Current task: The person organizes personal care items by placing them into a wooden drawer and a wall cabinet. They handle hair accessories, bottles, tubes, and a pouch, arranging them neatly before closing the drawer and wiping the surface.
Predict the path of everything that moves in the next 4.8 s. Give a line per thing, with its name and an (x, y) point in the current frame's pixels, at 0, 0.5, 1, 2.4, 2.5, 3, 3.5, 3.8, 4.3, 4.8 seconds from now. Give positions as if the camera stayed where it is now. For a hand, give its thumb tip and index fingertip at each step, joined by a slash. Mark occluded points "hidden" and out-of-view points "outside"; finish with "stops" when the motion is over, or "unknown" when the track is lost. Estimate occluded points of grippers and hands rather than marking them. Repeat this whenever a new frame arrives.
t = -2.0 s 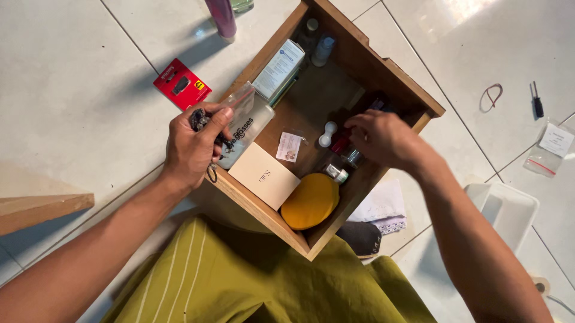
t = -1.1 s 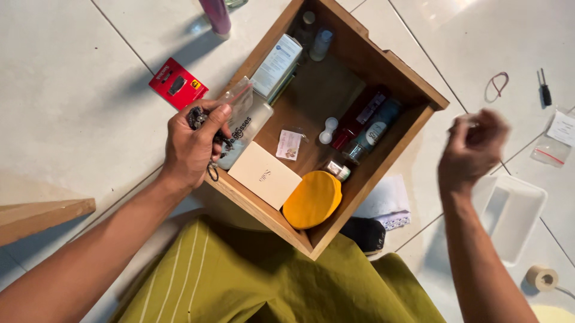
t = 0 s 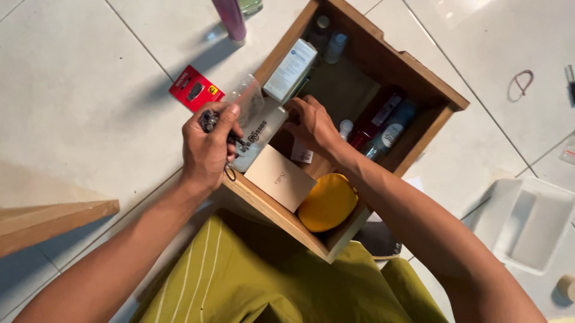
bunch of dark hair ties: (213, 126) (221, 130) (221, 131) (223, 129) (222, 129) (213, 119) (207, 121) (208, 115) (208, 116) (203, 114)
clear zip bag with a hair tie: (246, 96) (253, 104) (252, 106) (256, 104) (255, 105) (246, 93) (244, 94) (247, 92) (246, 94) (242, 91)
small clear oblong case: hidden (289, 120) (302, 117) (291, 117) (291, 116) (300, 114) (309, 111) (318, 107) stops
left hand: (234, 108)/(238, 114) (241, 114)/(245, 119) (241, 114)/(245, 119) (245, 113)/(248, 118) (245, 113)/(248, 118) (236, 103)/(238, 110) (231, 104)/(232, 110) (232, 99)/(233, 105) (232, 98)/(233, 104) (227, 96)/(228, 103)
right hand: (288, 126)/(285, 106) (303, 126)/(299, 112) (327, 118)/(314, 99) (302, 120)/(303, 119) (294, 117)/(290, 114) (286, 133)/(289, 113) (317, 107)/(319, 106) (274, 118)/(283, 108) (271, 109)/(281, 115) (268, 107)/(272, 114)

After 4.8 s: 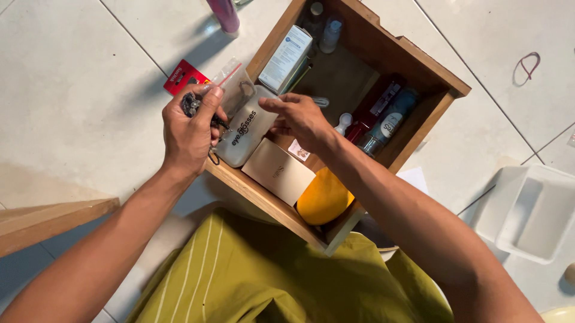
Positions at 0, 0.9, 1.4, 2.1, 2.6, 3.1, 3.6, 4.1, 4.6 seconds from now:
bunch of dark hair ties: (194, 109) (177, 99) (174, 97) (181, 98) (180, 100) (176, 100) (174, 100) (176, 98) (187, 102)
clear zip bag with a hair tie: (234, 83) (218, 69) (210, 68) (216, 71) (215, 72) (208, 70) (210, 69) (216, 71) (221, 76)
translucent eyeglasses case: (245, 127) (278, 170) (276, 178) (276, 178) (271, 176) (272, 182) (250, 136) (245, 130) (245, 131)
small clear packet of lilac beads: hidden (255, 122) (254, 122) (299, 112) stops
left hand: (217, 89)/(220, 96) (199, 74)/(203, 83) (196, 76)/(201, 83) (203, 77)/(210, 83) (202, 79)/(208, 85) (198, 79)/(204, 85) (196, 77)/(201, 85) (198, 79)/(205, 83) (209, 83)/(213, 88)
right hand: (262, 100)/(267, 107) (263, 146)/(267, 136) (251, 120)/(268, 114) (303, 111)/(318, 97) (261, 185)/(283, 139) (266, 187)/(283, 158) (256, 121)/(258, 130) (254, 122)/(273, 129) (256, 125)/(269, 134)

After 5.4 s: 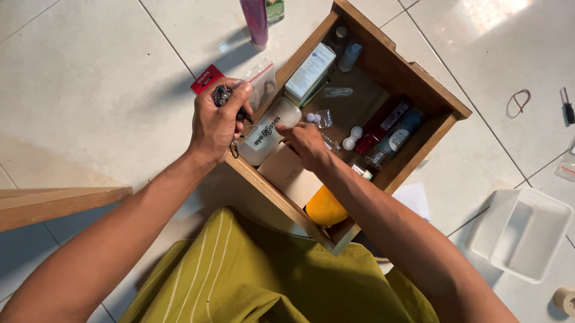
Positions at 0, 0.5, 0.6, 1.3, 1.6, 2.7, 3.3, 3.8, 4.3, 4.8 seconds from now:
bunch of dark hair ties: (226, 100) (240, 106) (243, 109) (227, 101) (228, 99) (227, 99) (226, 99) (224, 98) (220, 98) (224, 95)
clear zip bag with a hair tie: (259, 83) (274, 88) (280, 94) (262, 87) (262, 85) (263, 85) (263, 84) (261, 84) (254, 78) (253, 70)
white contact lens case: (352, 138) hidden hidden hidden hidden (271, 116) (249, 137) (245, 142) stops
small clear packet of lilac beads: (318, 118) (318, 118) (318, 118) (318, 118) (318, 118) (318, 118) (318, 118) (318, 118) (307, 112) (262, 128)
left hand: (248, 87)/(249, 91) (261, 94)/(263, 100) (265, 98)/(267, 104) (247, 89)/(248, 91) (248, 87)/(248, 90) (246, 86)/(247, 89) (245, 85)/(245, 89) (244, 85)/(243, 89) (233, 78)/(236, 84) (237, 74)/(240, 77)
right hand: (279, 125)/(283, 134) (297, 124)/(309, 126) (330, 131)/(335, 123) (346, 162)/(336, 130) (341, 157)/(339, 129) (276, 133)/(279, 116) (264, 163)/(249, 138) (310, 129)/(311, 115) (311, 122)/(315, 116) (278, 135)/(266, 115)

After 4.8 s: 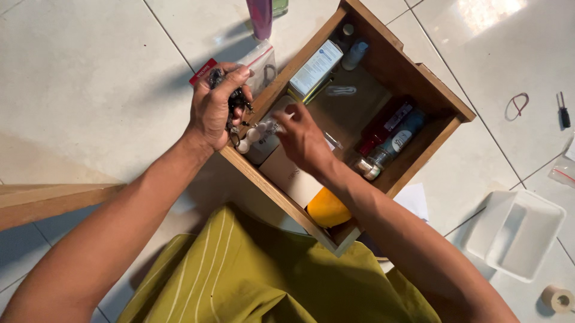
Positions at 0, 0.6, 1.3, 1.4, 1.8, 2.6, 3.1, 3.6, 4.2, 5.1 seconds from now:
bunch of dark hair ties: (229, 92) (239, 92) (238, 97) (238, 98) (235, 96) (241, 98) (246, 101) (255, 104) (282, 132) (282, 153)
clear zip bag with a hair tie: (260, 67) (264, 71) (264, 71) (266, 72) (267, 71) (268, 73) (272, 77) (277, 81) (306, 122) (295, 179)
small clear oblong case: (341, 91) (341, 91) (328, 123) (316, 126) (285, 115) (282, 112) (275, 108) stops
left hand: (243, 71)/(245, 74) (249, 72)/(251, 78) (250, 75)/(252, 80) (250, 75)/(253, 79) (251, 75)/(250, 81) (253, 76)/(252, 82) (256, 77)/(256, 83) (262, 82)/(264, 87) (287, 100)/(290, 104) (279, 108)/(284, 111)
right hand: (281, 134)/(269, 113) (318, 127)/(314, 122) (327, 143)/(344, 131) (322, 142)/(331, 128) (286, 127)/(293, 107) (283, 125)/(291, 109) (275, 116)/(286, 113) (296, 120)/(292, 110) (318, 135)/(307, 134) (305, 176)/(315, 174)

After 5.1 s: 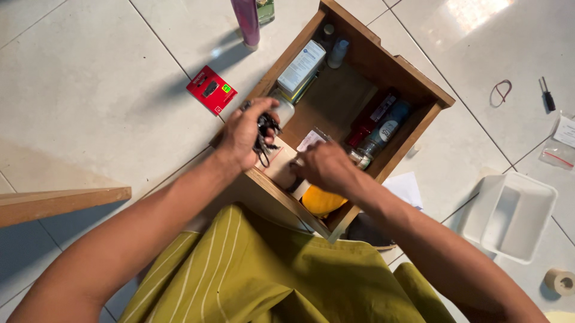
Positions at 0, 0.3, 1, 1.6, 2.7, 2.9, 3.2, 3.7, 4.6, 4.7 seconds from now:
bunch of dark hair ties: (264, 133) (284, 156) (283, 169) (292, 179) (308, 185) stops
small printed card in a plastic sleeve: (311, 142) (311, 142) (311, 142) (311, 142) (311, 142) (311, 142) (315, 146) (327, 144) (350, 165) (350, 166)
left hand: (268, 103)/(274, 106) (278, 127)/(284, 135) (275, 145)/(276, 140) (280, 174)/(286, 155) (314, 142)/(319, 137) (312, 142)/(321, 126) (305, 146)/(314, 127) (323, 148)/(327, 136) (333, 166)/(329, 172) (332, 167)/(326, 173)
right hand: (298, 168)/(308, 167) (288, 154)/(290, 141) (289, 174)/(288, 168) (309, 152)/(302, 150) (429, 139)/(418, 136) (434, 145)/(424, 141) (430, 150)/(420, 147) (398, 153)/(389, 148) (370, 168)/(367, 167) (369, 167)/(366, 166)

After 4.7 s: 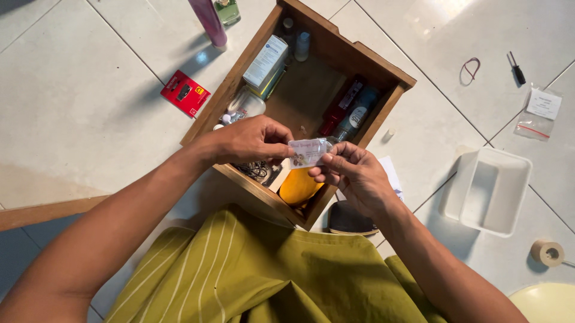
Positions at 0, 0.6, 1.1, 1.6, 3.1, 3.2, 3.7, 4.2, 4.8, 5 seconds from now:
small printed card in a plastic sleeve: (308, 153) (310, 152) (310, 152) (309, 153) (309, 171) (309, 168) (291, 173) hidden hidden hidden
left hand: (293, 155)/(289, 163) (293, 153)/(291, 156) (291, 151)/(289, 155) (291, 151)/(289, 155) (295, 175)/(294, 163) (295, 170)/(293, 162) (283, 188)/(280, 178) (283, 189)/(278, 185) (291, 182)/(290, 182) (285, 183)/(287, 182)
right hand: (331, 153)/(329, 152) (331, 157)/(329, 154) (331, 156)/(329, 156) (333, 156)/(328, 156) (326, 163)/(330, 167) (325, 163)/(325, 163) (300, 169)/(296, 165) (301, 165)/(296, 156) (305, 135)/(309, 132) (302, 129)/(307, 126)

